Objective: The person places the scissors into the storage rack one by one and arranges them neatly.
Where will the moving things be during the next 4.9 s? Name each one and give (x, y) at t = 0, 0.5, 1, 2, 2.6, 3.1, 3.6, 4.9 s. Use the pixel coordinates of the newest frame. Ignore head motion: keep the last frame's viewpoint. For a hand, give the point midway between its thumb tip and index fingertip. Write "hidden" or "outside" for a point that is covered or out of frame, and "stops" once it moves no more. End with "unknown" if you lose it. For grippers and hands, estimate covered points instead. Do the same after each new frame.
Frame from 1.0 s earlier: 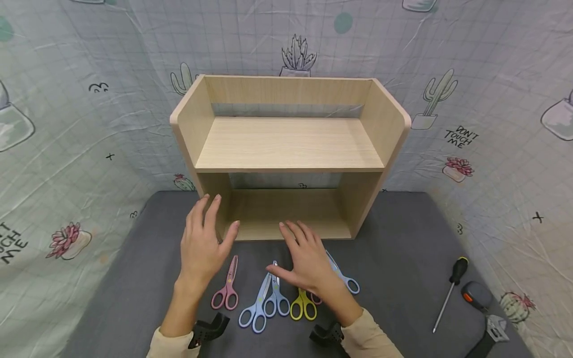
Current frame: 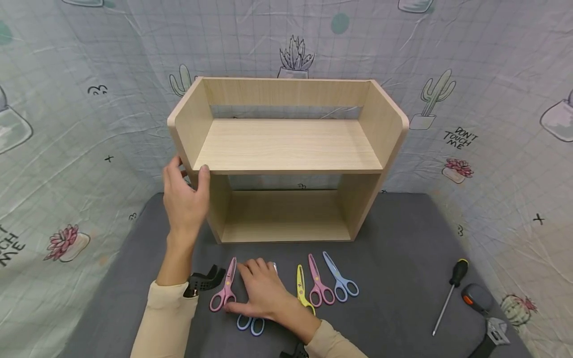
pink scissors: (227, 288) (227, 288) (227, 288) (225, 284) (226, 283) (224, 281) (226, 277) (237, 227)
right hand: (229, 286) (223, 307) (225, 305) (228, 295) (230, 289) (227, 290) (228, 286) (243, 244)

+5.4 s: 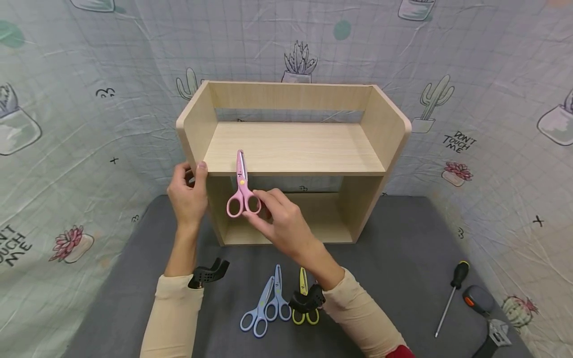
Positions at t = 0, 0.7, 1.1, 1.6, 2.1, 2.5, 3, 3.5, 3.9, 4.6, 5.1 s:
pink scissors: (243, 189) (234, 150) (229, 149) (222, 152) stops
right hand: (247, 207) (236, 163) (230, 162) (222, 165) (221, 163) (220, 158) (228, 160) (241, 182) (246, 212) (246, 262) (243, 292)

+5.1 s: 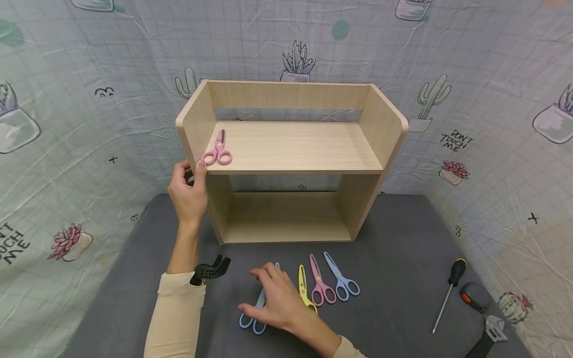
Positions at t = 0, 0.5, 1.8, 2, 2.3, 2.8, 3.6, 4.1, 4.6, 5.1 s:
blue scissors: (258, 307) (258, 307) (252, 303) (251, 303) (249, 302) (248, 301) (244, 304) (244, 303) (244, 291) (249, 272)
right hand: (243, 291) (244, 316) (246, 315) (249, 313) (251, 311) (254, 309) (248, 314) (246, 311) (248, 301) (252, 282)

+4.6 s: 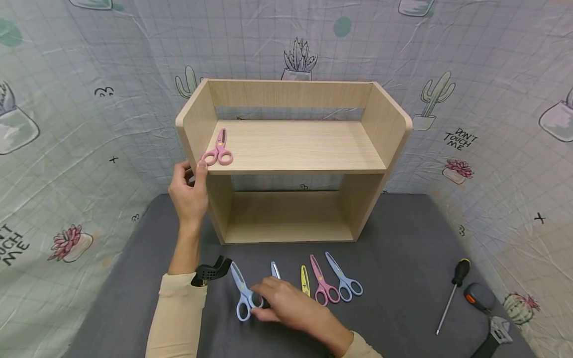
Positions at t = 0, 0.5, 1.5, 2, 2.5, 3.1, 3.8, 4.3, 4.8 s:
blue scissors: (245, 293) (250, 273) (247, 220) (248, 182) (248, 152) stops
right hand: (249, 302) (254, 284) (252, 234) (252, 195) (250, 163) (250, 158) (250, 162) (248, 161) (247, 156)

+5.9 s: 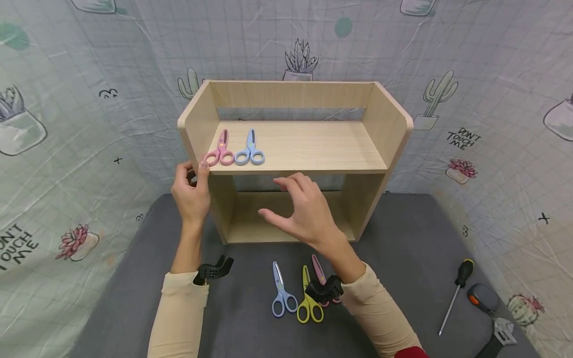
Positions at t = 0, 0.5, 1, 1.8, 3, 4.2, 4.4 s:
blue scissors with silver blade: (281, 293) (281, 293) (281, 293) (281, 293) (281, 289) (278, 272) (278, 270)
right hand: (266, 199) (269, 236) (271, 262) (279, 287) (279, 301) (276, 284) (277, 281)

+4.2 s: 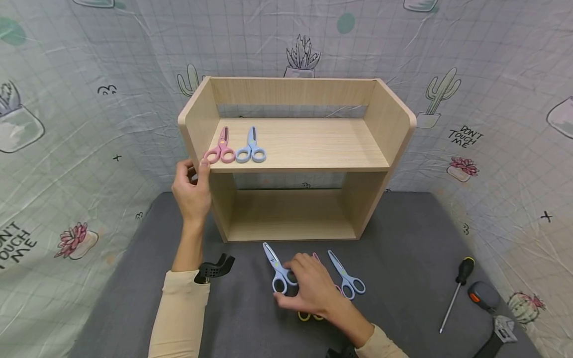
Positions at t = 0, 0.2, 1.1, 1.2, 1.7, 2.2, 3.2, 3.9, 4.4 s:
blue scissors with silver blade: (279, 271) (279, 268) (286, 245) (287, 240) (292, 206) (288, 168) (280, 146) stops
right hand: (278, 283) (278, 280) (283, 256) (284, 252) (290, 218) (285, 182) (276, 155) stops

